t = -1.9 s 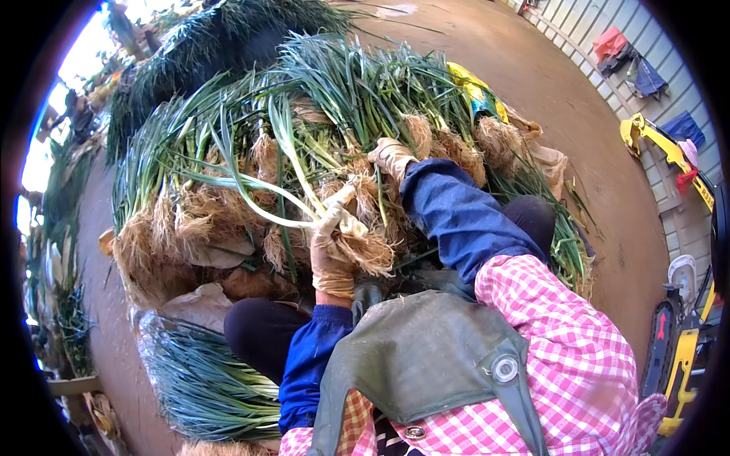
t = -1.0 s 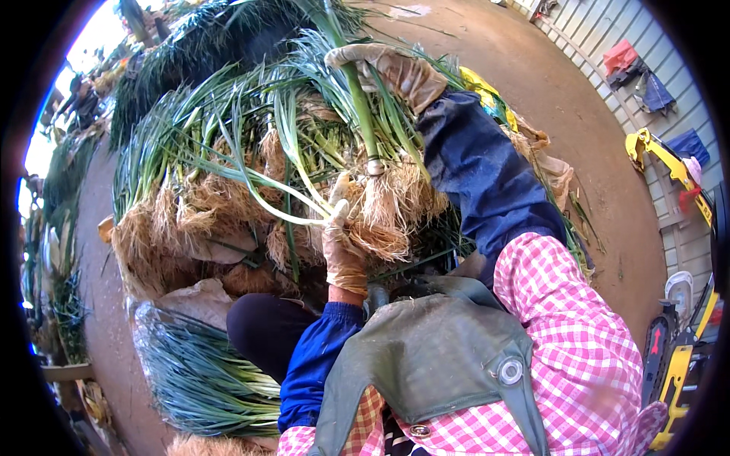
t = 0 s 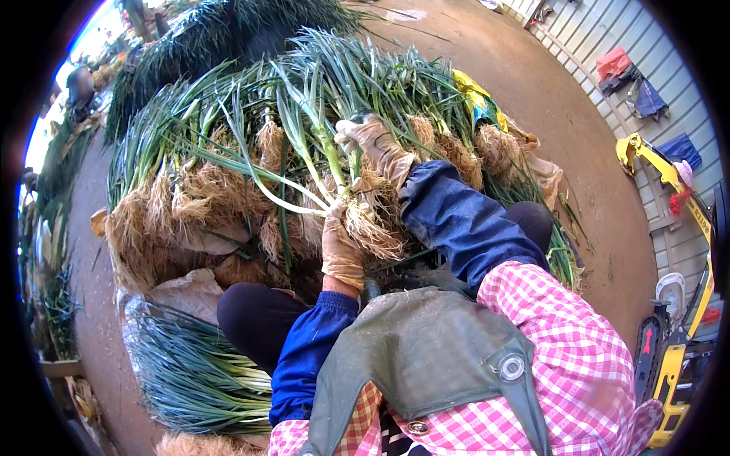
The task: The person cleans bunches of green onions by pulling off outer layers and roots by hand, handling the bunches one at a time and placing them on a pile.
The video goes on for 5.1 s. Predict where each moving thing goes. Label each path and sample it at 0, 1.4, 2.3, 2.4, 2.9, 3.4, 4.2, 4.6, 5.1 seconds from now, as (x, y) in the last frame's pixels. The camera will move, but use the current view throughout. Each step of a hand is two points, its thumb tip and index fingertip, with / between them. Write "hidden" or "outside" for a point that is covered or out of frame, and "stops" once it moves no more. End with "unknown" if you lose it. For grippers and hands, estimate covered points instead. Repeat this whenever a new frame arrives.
bunch of green onions: (324, 177) (331, 177) (334, 178) (335, 180) (331, 188) (328, 188) (332, 190) stops
left hand: (341, 202)/(351, 191) (360, 200)/(360, 190) (371, 205)/(357, 191) (373, 207)/(358, 192) (359, 215)/(350, 202) (358, 219)/(344, 203) (362, 222)/(345, 204) (370, 227)/(348, 207) (368, 227)/(358, 210)
right hand: (341, 124)/(344, 135) (374, 146)/(365, 152) (460, 168)/(461, 165) (385, 184)/(387, 181) (358, 264)/(362, 263) (353, 218)/(347, 199) (389, 217)/(386, 209) (350, 209)/(358, 220) (352, 220)/(345, 219)

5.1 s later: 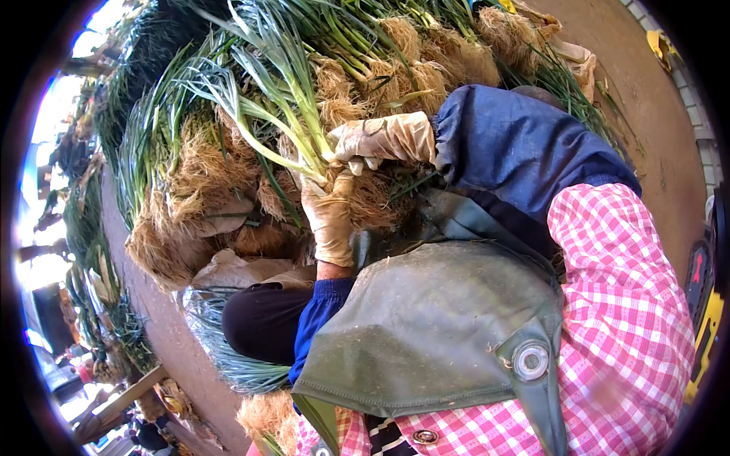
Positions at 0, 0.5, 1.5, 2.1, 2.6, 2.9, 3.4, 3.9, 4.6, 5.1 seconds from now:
bunch of green onions: (301, 139) (289, 142) (291, 145) (278, 146) (302, 138) (309, 145) (291, 147) (300, 138) (284, 155) (291, 155)
left hand: (346, 168)/(331, 152) (329, 175)/(331, 158) (323, 159)/(333, 151) (315, 168)/(324, 162) (346, 169)/(359, 161) (359, 171)/(366, 162) (326, 171)/(340, 161) (357, 164)/(358, 151) (335, 164)/(335, 151) (329, 154)/(339, 144)
right hand: (333, 163)/(328, 162) (322, 145)/(326, 150) (371, 235)/(382, 228) (348, 115)/(354, 114) (325, 129)/(329, 135) (321, 121)/(324, 126) (349, 159)/(337, 165) (274, 124)/(289, 109) (314, 113)/(307, 122) (398, 84)/(383, 102)

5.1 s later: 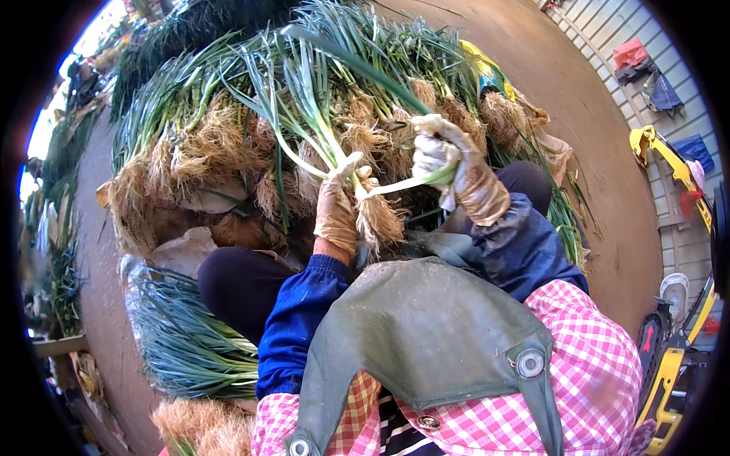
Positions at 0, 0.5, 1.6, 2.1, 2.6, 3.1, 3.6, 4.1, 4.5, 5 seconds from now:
bunch of green onions: (326, 148) (331, 142) (326, 144) (290, 132) (310, 133) (324, 146) (327, 149) (315, 152) (309, 162) (316, 158)
left hand: (350, 164)/(359, 160) (350, 154)/(373, 157) (352, 170)/(365, 165) (316, 151)/(322, 148) (337, 147)/(341, 149) (353, 159)/(362, 152) (350, 168)/(358, 166) (337, 178)/(346, 170) (340, 183)/(345, 175) (344, 179)/(349, 172)
right hand: (436, 120)/(421, 130) (557, 163)/(558, 149) (362, 195)/(357, 193) (351, 93)/(363, 87) (390, 96)/(385, 96) (376, 151)/(373, 138) (352, 155)/(351, 159) (338, 119)/(337, 128) (344, 123)/(340, 131) (376, 134)/(367, 143)

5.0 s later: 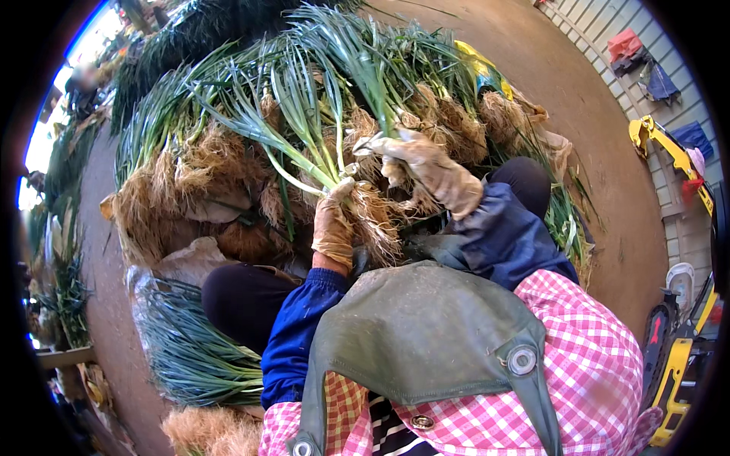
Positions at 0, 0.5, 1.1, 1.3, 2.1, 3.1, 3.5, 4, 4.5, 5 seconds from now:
bunch of green onions: (319, 165) (329, 168) (330, 170) (329, 168) (324, 174) (324, 172) (103, 124) (256, 163) (295, 169) (324, 172)
left hand: (347, 185)/(352, 178) (352, 189)/(360, 183) (360, 187)/(363, 184) (357, 187)/(362, 183) (363, 191)/(366, 187) (357, 195)/(367, 195) (149, 179)/(159, 164) (276, 180)/(290, 165) (327, 177)/(336, 172) (363, 184)/(371, 181)
right hand: (377, 140)/(368, 149) (344, 133)/(343, 149) (358, 183)/(356, 178) (373, 191)/(369, 184) (390, 115)/(392, 95) (312, 16)/(308, 28) (423, 50)/(420, 61) (338, 117)/(351, 110) (346, 151)/(354, 146) (395, 187)/(401, 184)

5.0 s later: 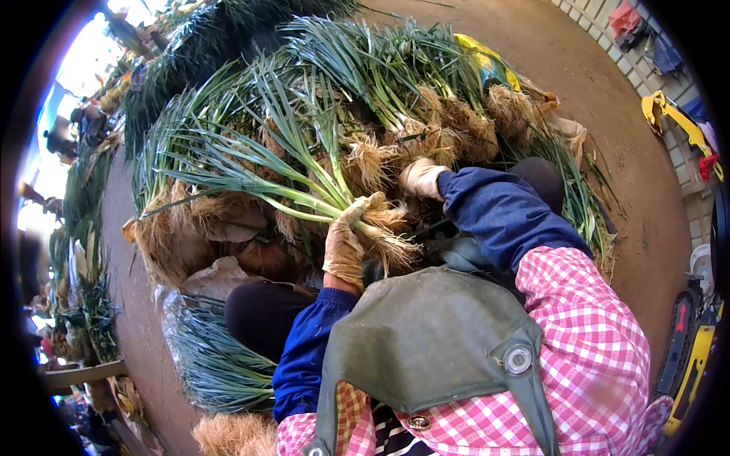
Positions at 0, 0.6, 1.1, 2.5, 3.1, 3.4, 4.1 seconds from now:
bunch of green onions: (324, 196) (320, 203) (316, 201) (320, 208) (304, 195) (314, 190) (320, 192)
left hand: (364, 204)/(372, 199) (358, 213)/(363, 208) (349, 210)/(355, 204) (355, 215)/(359, 210) (360, 213)/(358, 210) (367, 212)/(368, 202) (367, 209)/(369, 198)
right hand: (400, 198)/(407, 194) (332, 156)/(336, 153) (375, 131)/(361, 140) (354, 178)/(347, 185) (304, 207)/(318, 191) (313, 191)/(330, 182) (326, 180)/(336, 181)

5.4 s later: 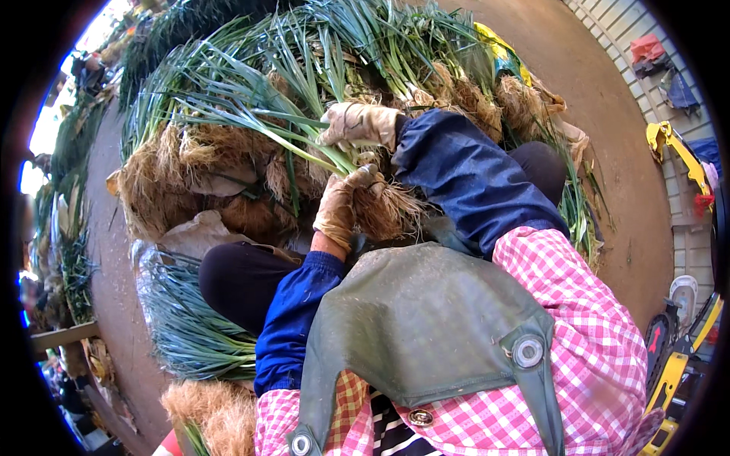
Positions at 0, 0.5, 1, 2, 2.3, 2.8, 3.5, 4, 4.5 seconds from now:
bunch of green onions: (319, 148) (322, 145) (316, 144) (317, 144) (319, 142) (331, 139) (328, 149) (326, 145) (324, 143)
left hand: (366, 171)/(370, 160) (350, 159)/(356, 158) (345, 153)/(357, 152) (350, 153)/(355, 155) (356, 154)/(357, 154) (367, 156)/(372, 158) (367, 164)/(368, 161) (365, 165)/(365, 159) (365, 166)/(361, 162)
right hand: (317, 144)/(326, 145) (358, 138)/(362, 159) (365, 184)/(377, 171) (372, 184)/(369, 170) (366, 185)/(363, 181) (353, 122)/(359, 120) (349, 136)/(360, 130) (359, 125)/(364, 132) (356, 151)/(364, 147)

